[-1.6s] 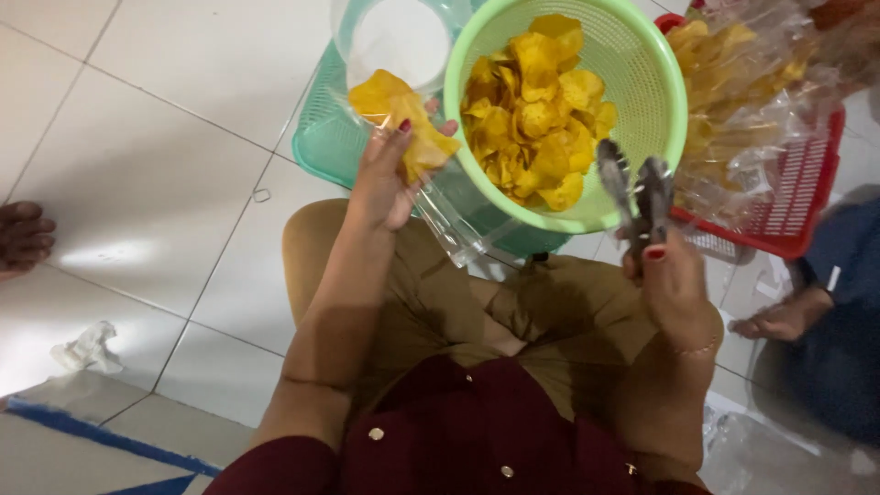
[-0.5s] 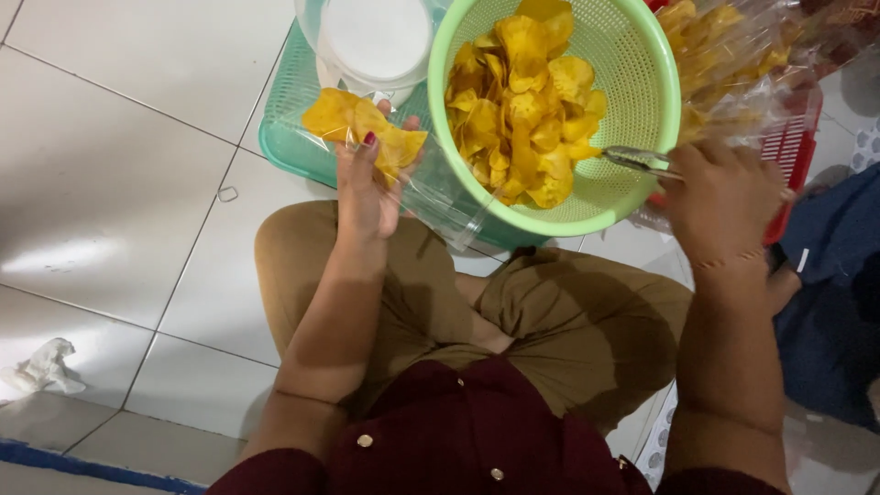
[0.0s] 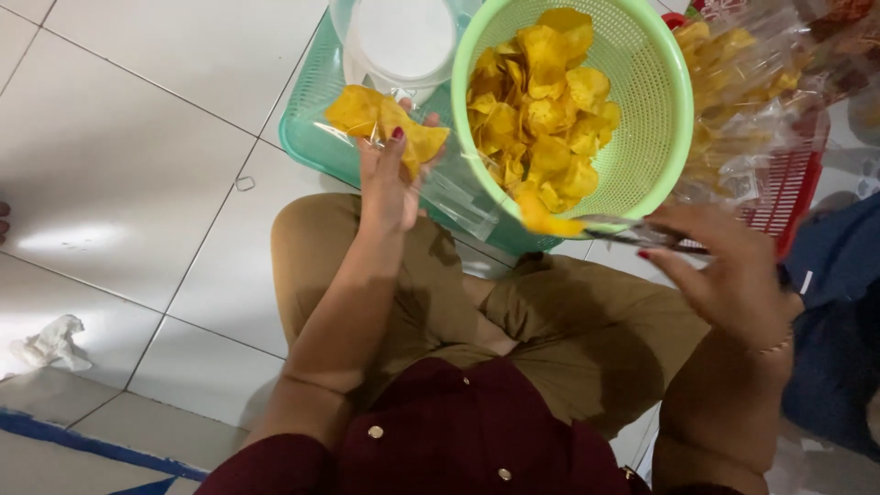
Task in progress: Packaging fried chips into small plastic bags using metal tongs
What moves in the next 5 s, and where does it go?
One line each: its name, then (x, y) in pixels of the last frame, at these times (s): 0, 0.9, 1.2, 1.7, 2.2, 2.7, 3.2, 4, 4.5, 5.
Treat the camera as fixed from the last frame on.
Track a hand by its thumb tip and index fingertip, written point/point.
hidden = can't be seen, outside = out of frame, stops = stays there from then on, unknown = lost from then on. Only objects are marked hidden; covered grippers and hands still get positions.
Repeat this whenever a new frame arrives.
metal tongs: (638, 234) (568, 205) (574, 190) (572, 184) (572, 185) (555, 176) (576, 178) (634, 171) (544, 136) (538, 130)
small clear plastic bag with chips: (401, 142) (393, 138) (392, 140) (384, 139) (388, 140) (400, 143) (404, 145) (405, 147) (427, 158) (416, 140)
round yellow fried chip: (545, 216) (482, 202) (488, 188) (485, 183) (485, 182) (465, 167) (428, 142) (433, 149) (455, 166) (443, 147)
left hand: (401, 136)/(376, 103) (389, 132)/(384, 105) (384, 135)/(371, 109) (378, 136)/(360, 111) (377, 135)/(356, 111) (399, 141)/(388, 116) (367, 132)/(380, 121) (387, 145)/(388, 109) (399, 144)/(415, 105) (433, 154)/(410, 113)
right hand: (647, 259)/(657, 216) (609, 193)/(595, 185) (616, 170)/(602, 169) (608, 168)/(599, 164) (608, 176)/(596, 168) (580, 170)/(575, 159) (576, 191)/(610, 145) (636, 199)/(648, 168) (525, 190)/(526, 174) (505, 178)/(508, 128)

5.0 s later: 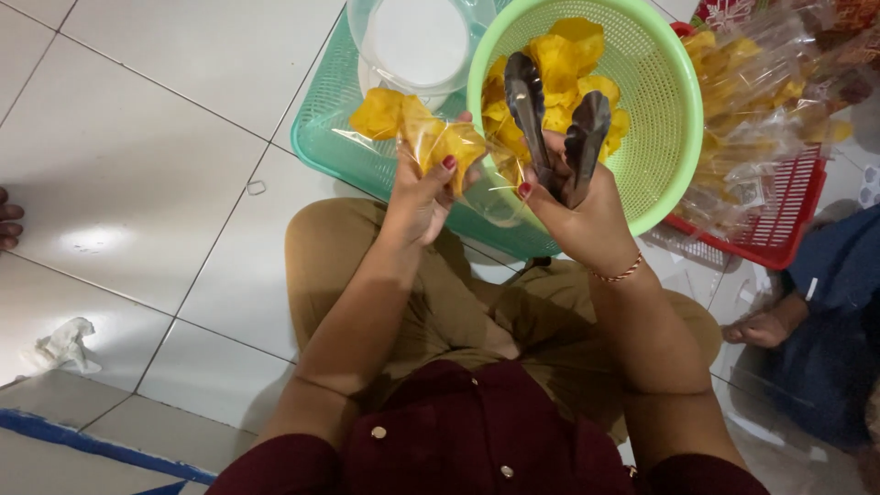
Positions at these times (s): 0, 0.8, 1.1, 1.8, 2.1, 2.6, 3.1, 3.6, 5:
metal tongs: (557, 138) (609, 174) (600, 166) (625, 183) (574, 210) (530, 189) (609, 207) (605, 204) (644, 188)
small clear plastic bag with chips: (433, 144) (393, 136) (399, 139) (404, 142) (409, 142) (429, 145) (407, 120) (423, 56) (436, 74)
round yellow fried chip: (459, 151) (423, 141) (428, 143) (431, 145) (437, 146) (454, 147) (430, 131) hidden hidden
small yellow fried chip: hidden hidden (553, 168) (551, 166) (500, 195) (464, 177) (438, 166) (423, 104) (432, 117)
left hand: (449, 159)/(427, 117) (398, 140)/(369, 98) (403, 146)/(380, 106) (405, 148)/(383, 105) (412, 148)/(394, 108) (428, 143)/(410, 110) (403, 123)/(393, 75) (419, 46)/(390, 21) (328, 142)/(343, 150)
right hand: (522, 184)/(526, 135) (603, 209)/(632, 146) (615, 175)/(623, 145) (636, 193)/(643, 164) (584, 218)/(594, 192) (526, 206)/(545, 164) (588, 230)/(632, 176) (581, 232)/(621, 178) (654, 209)/(627, 169)

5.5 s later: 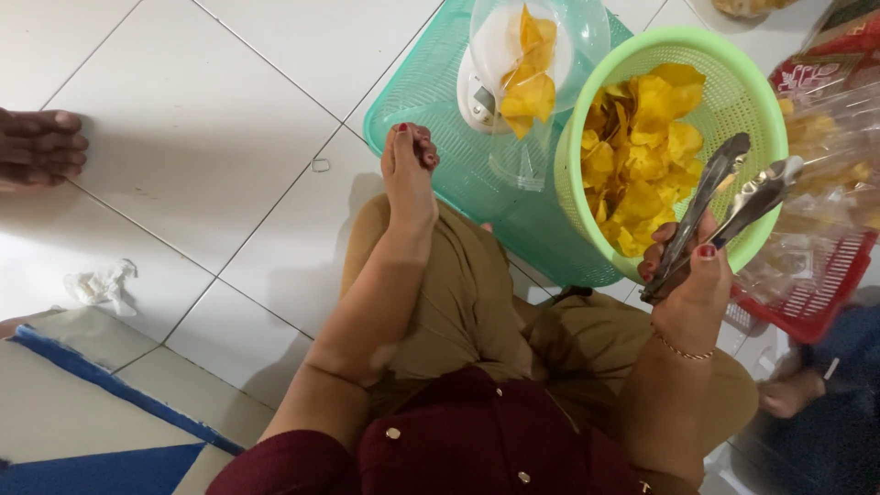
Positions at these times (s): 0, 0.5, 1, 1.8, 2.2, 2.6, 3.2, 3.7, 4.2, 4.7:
metal tongs: (715, 220) (646, 219) (552, 200) (567, 213) (681, 229) (712, 213) (690, 195) (706, 170) (812, 275) outside
small clear plastic bag with chips: (528, 89) (528, 89) (528, 89) (528, 89) (528, 89) (528, 89) (528, 89) (622, 10) (814, 261) outside
small yellow fried chip: (520, 124) (520, 124) (520, 124) (522, 151) hidden hidden hidden hidden hidden hidden
left hand: (404, 130)/(418, 140) (404, 129)/(414, 140) (499, 169)/(486, 166) (499, 161)/(491, 167) (463, 141)/(480, 153) (456, 141)/(472, 148) (476, 121)/(517, 94) outside (718, 241)/(699, 247) (692, 333)/(704, 323)
right hand: (709, 248)/(701, 201) (633, 256)/(659, 222) (558, 225)/(570, 197) (572, 243)/(587, 209) (677, 255)/(702, 228) (699, 253)/(716, 217) (642, 241)/(654, 230) (645, 203)/(668, 181) (697, 273)/(766, 255) outside

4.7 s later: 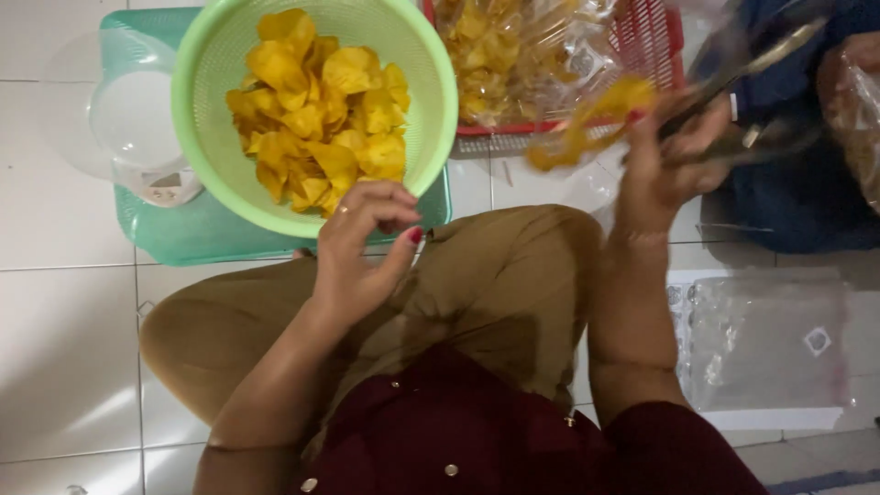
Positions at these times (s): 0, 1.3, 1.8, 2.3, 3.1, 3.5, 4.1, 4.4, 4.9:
metal tongs: (729, 107) (754, 65) (707, 63) (744, 119) (603, 181) (603, 181) (663, 188) (747, 186) (499, 244)
small clear plastic bag with chips: (591, 127) (705, 68) (674, 73) (512, 129) stops
empty small clear plastic bag: hidden hidden hidden hidden hidden hidden (619, 205) (656, 179) (418, 192)
left hand: (417, 233)/(412, 220) (415, 259)/(415, 250) (429, 257)/(432, 249) (435, 257)/(437, 251) (449, 260)/(451, 258) (459, 262)/(461, 262) (465, 265)/(467, 265) (477, 270)/(483, 266) (405, 212)/(432, 198)
right hand: (648, 105)/(690, 92) (714, 87)/(738, 77) (663, 103)/(681, 93) (696, 135)/(700, 138) (572, 210)/(604, 208) (589, 208)/(605, 208) (619, 202)/(645, 198) (662, 192)/(702, 185) (465, 269)/(476, 239)

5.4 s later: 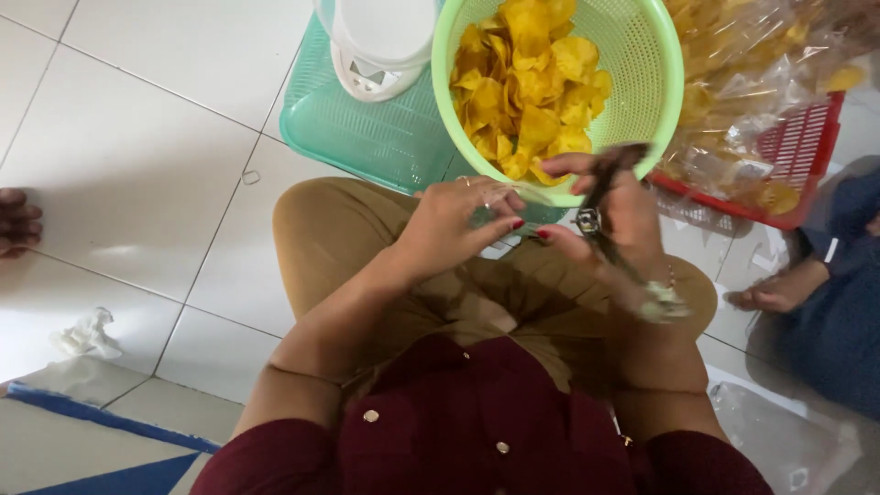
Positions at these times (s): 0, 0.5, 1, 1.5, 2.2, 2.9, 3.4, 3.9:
metal tongs: (619, 220) (585, 160) (565, 162) (600, 153) (556, 295) (450, 308) (443, 309) (436, 319)
empty small clear plastic bag: (516, 213) (473, 261) (450, 275) (460, 257) (437, 308) (405, 204) (377, 175) (350, 159)
left hand: (518, 221)/(507, 219) (502, 243)/(499, 219) (488, 239)/(493, 196) (468, 236)/(473, 200) (480, 262)/(495, 255) (420, 190)/(391, 167) (418, 198)/(392, 147) (402, 189)/(367, 133)
right hand: (530, 230)/(557, 163) (519, 211)/(534, 173) (506, 221)/(515, 186) (537, 195)/(552, 166) (493, 271)/(512, 259) (447, 247)/(447, 236) (448, 248)/(454, 243) (431, 284)/(438, 258)

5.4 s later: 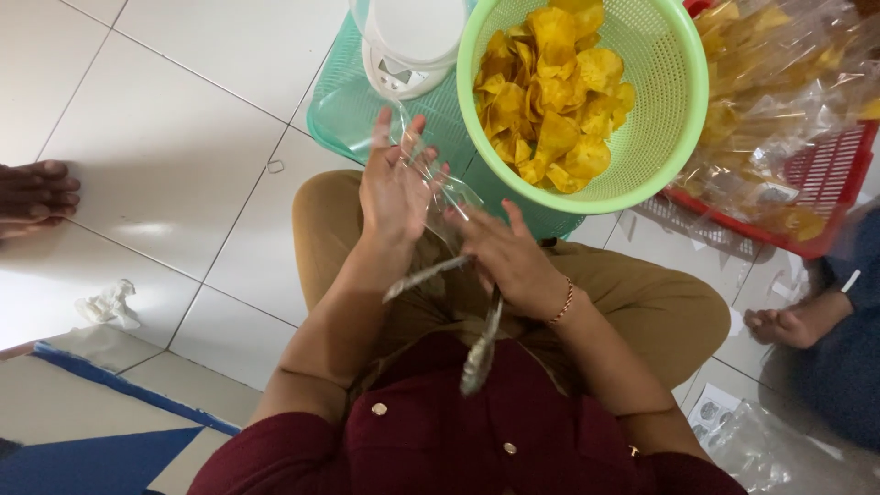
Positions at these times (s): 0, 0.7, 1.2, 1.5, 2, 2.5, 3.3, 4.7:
metal tongs: (465, 305) (468, 301) (465, 298) (485, 291) (692, 108) (683, 75) (652, 19) (563, 74)
empty small clear plastic bag: (419, 165) (424, 170) (419, 162) (420, 165) (394, 152) (390, 150) (392, 148) (397, 144)
large yellow fried chip: (580, 15) (580, 15) (580, 15) (580, 15) (580, 15) (580, 15) (593, 12) (651, 60)
left hand: (398, 153)/(385, 113) (404, 151)/(386, 113) (408, 154)/(404, 124) (392, 146)/(385, 114) (362, 131)/(339, 94) (356, 128)/(343, 98) (360, 124)/(350, 94) (360, 121)/(351, 94)
right hand: (475, 254)/(460, 247) (471, 261)/(479, 241) (471, 245)/(479, 241) (487, 230)/(492, 241) (692, 151)/(722, 101) (700, 105)/(723, 93) (666, 38)/(688, 14) (584, 93)/(607, 91)

